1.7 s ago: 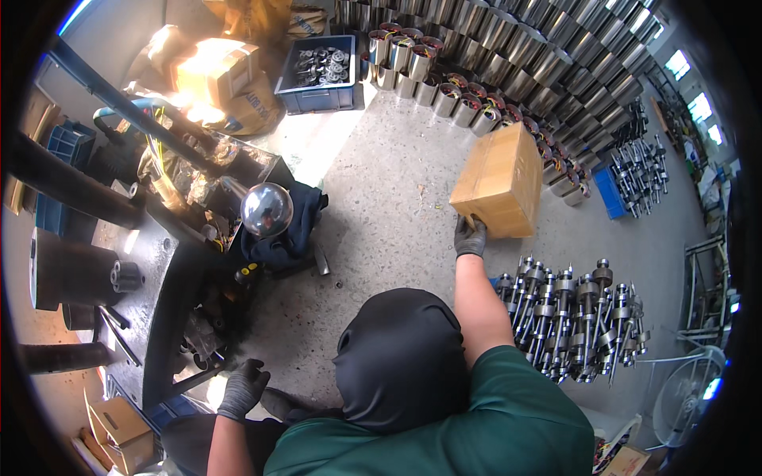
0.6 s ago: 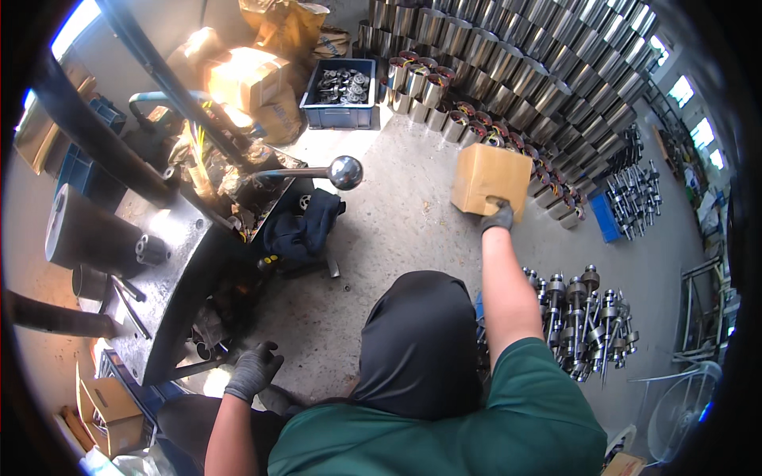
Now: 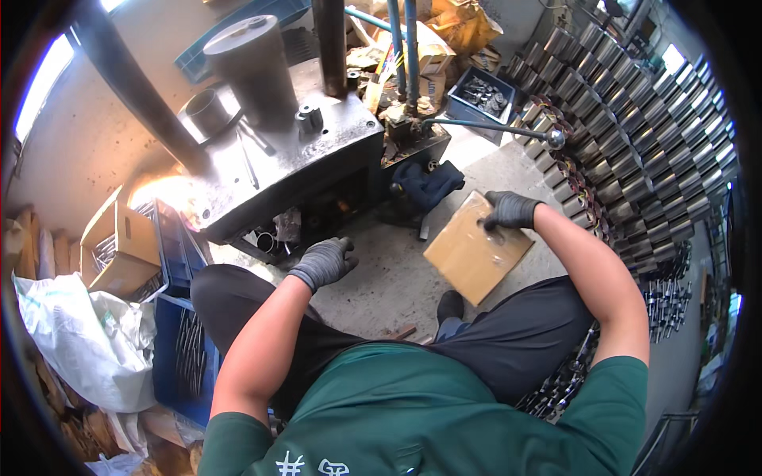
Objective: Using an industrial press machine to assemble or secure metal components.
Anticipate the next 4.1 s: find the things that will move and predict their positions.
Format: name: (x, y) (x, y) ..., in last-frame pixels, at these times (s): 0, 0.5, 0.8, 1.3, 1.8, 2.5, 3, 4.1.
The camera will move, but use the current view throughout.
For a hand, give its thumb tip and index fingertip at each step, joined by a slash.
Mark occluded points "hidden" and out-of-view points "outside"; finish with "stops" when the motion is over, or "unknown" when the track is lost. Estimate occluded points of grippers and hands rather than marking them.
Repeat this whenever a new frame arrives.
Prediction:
open cardboard box: (477, 248) (359, 264) (360, 265) (354, 255) (348, 265) (353, 273) (344, 258) (346, 263)
left hand: (354, 261)/(347, 248) (334, 254)/(321, 255) (327, 280)/(317, 265) (355, 291)/(357, 285) (367, 269)/(362, 262) (386, 281)/(385, 266) (367, 275)/(367, 268) (262, 258)/(251, 241)
right hand: (489, 223)/(489, 207) (437, 229)/(436, 223) (440, 233)/(440, 221) (428, 239)/(425, 230) (419, 243)/(416, 234) (420, 246)/(414, 232) (389, 233)/(388, 231) (417, 215)/(425, 202)

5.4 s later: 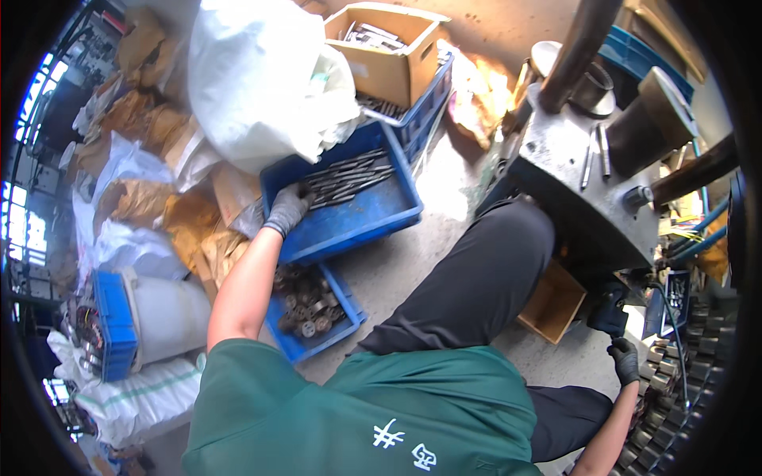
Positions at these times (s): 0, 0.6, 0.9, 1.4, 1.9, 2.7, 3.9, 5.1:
dark blue cloth: (608, 312) (608, 312) (608, 312) (608, 312) (608, 312) (592, 300) (626, 308) (632, 304)
short round metal rotor core: hidden hidden hidden hidden hidden (385, 176) hidden (634, 300)
left hand: (311, 194)/(306, 189) (266, 298)/(263, 297) (322, 316)/(315, 294) (320, 305)/(315, 290) (312, 302)/(310, 286) (408, 182)/(408, 140) (615, 309)/(632, 297) (627, 309)/(645, 277)
right hand: (611, 350)/(612, 343) (616, 349)/(613, 342) (615, 356)/(612, 351) (613, 357)/(611, 351) (604, 350)/(601, 346) (613, 333)/(609, 332) (639, 340)/(639, 329) (634, 307)/(639, 298)

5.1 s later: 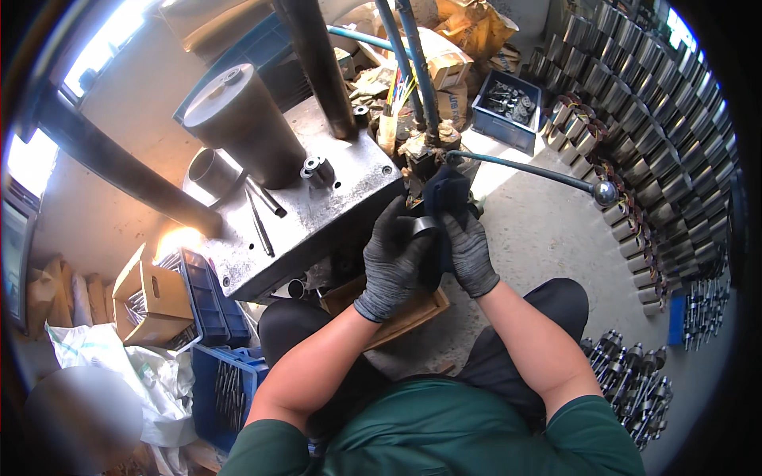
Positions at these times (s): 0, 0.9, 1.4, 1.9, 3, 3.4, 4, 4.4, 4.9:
dark blue cloth: (445, 208) (436, 209) (449, 210) (459, 214) (435, 233) (448, 238) (425, 228) (433, 220) (440, 228)
short round metal rotor core: (421, 225) (425, 232) (427, 235) (428, 237) (425, 239) (424, 239) (440, 254) (452, 265) (420, 248)
left hand: (428, 238)/(403, 199) (428, 228)/(422, 206) (438, 243)/(428, 225) (442, 253)/(431, 235) (421, 247)/(422, 233) (429, 255)/(426, 239) (409, 233)/(429, 228) (451, 268)/(458, 263) (432, 262)/(424, 243)
right hand: (441, 216)/(440, 199) (434, 221)/(432, 199) (451, 220)/(438, 206) (458, 225)/(445, 208) (424, 242)/(422, 217) (448, 236)/(434, 223) (414, 256)/(422, 209) (436, 223)/(439, 204) (433, 231)/(424, 215)

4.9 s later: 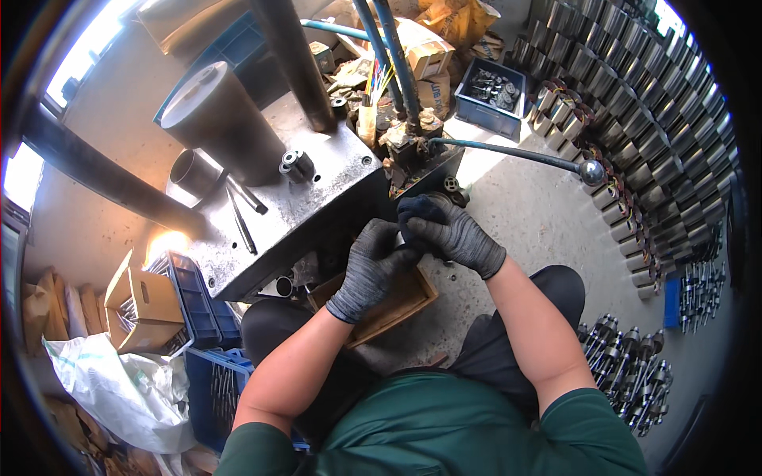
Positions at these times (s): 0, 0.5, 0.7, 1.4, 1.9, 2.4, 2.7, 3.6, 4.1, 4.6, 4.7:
dark blue cloth: (420, 218) (433, 209) (435, 211) (427, 234) (416, 209) (426, 209) (415, 210) (445, 213) stops
short round metal rotor core: (402, 239) (410, 235) (405, 233) (406, 225) (401, 237) (404, 248) (374, 251) (281, 219) (282, 219) (253, 213) (267, 214)
left hand: (415, 253)/(405, 234) (417, 251)/(407, 229) (415, 249)/(403, 225) (411, 240)/(401, 223) (384, 240)/(407, 236) (398, 257)/(397, 239) (375, 259)/(368, 245) (258, 217)/(253, 213) (289, 221)/(272, 195) (252, 212)/(225, 200) (271, 215)/(249, 196)
right hand: (414, 221)/(404, 205) (424, 214)/(420, 195) (428, 207)/(423, 192) (430, 208)/(423, 193) (424, 209)/(417, 183) (421, 198)/(430, 175) (425, 200)/(434, 171) (403, 253)/(402, 233) (399, 273)/(397, 254) (398, 280)/(393, 262) (395, 279)/(390, 261)

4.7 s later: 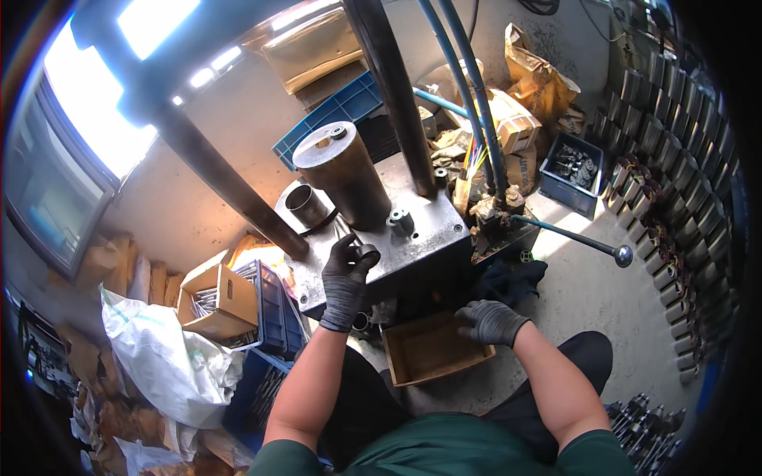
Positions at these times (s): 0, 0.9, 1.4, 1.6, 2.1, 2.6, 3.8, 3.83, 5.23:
short round metal rotor core: (368, 255) (383, 251) (384, 250) (338, 224) (311, 144) (318, 136) stops
thin steel shaft: (347, 251) (347, 251) (347, 251) (347, 251) (347, 251) (347, 251) (360, 288) (365, 288) (399, 259)
left hand: (370, 257)/(354, 237) (389, 255)/(374, 235) (387, 242)/(370, 221) (355, 224)/(327, 213) (308, 141)/(305, 136) (320, 144)/(313, 138) (387, 283)/(393, 277) (395, 284)/(401, 276) (456, 290)/(460, 281)
right hand: (461, 331)/(460, 315) (460, 337)/(461, 321) (463, 338)/(462, 322) (460, 340)/(459, 324) (448, 335)/(447, 321) (446, 338)/(445, 324) (465, 287)/(458, 278) (467, 278)/(460, 269) (435, 218)/(435, 214)

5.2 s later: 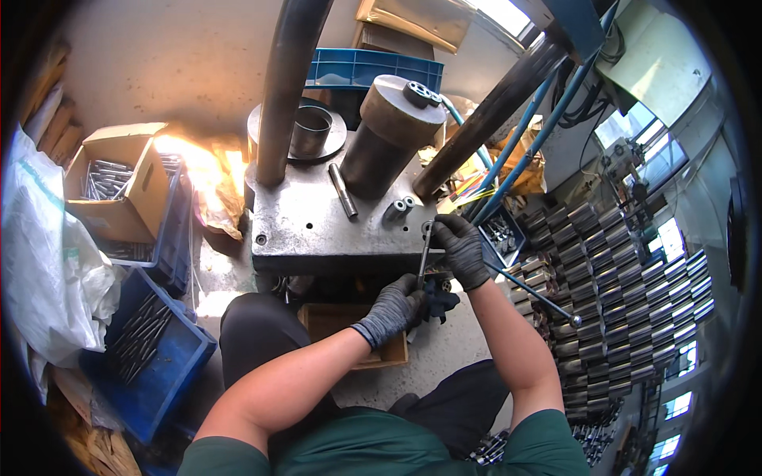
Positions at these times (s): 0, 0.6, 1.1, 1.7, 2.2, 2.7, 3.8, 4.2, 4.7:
thin steel shaft: (425, 251) (428, 252) (424, 259) (383, 261) (382, 268) (388, 277) (396, 60) stops
thick steel sleeve rod: (343, 190) (343, 190) (343, 190) (344, 191) (352, 219) (366, 215) (410, 5) (409, 9) (411, 12)
left hand: (423, 296)/(424, 288) (422, 294)/(421, 285) (420, 291)/(419, 279) (404, 272)/(402, 264) (393, 269)/(392, 264) (382, 281)/(382, 271) (395, 60)/(405, 44) (396, 67)/(406, 50) (391, 69)/(407, 51)
right hand: (436, 225)/(432, 220) (444, 231)/(445, 221) (431, 240)/(418, 239) (361, 213)/(355, 200) (370, 236)/(363, 232) (534, 287)/(536, 280) (529, 302)/(535, 285) stops

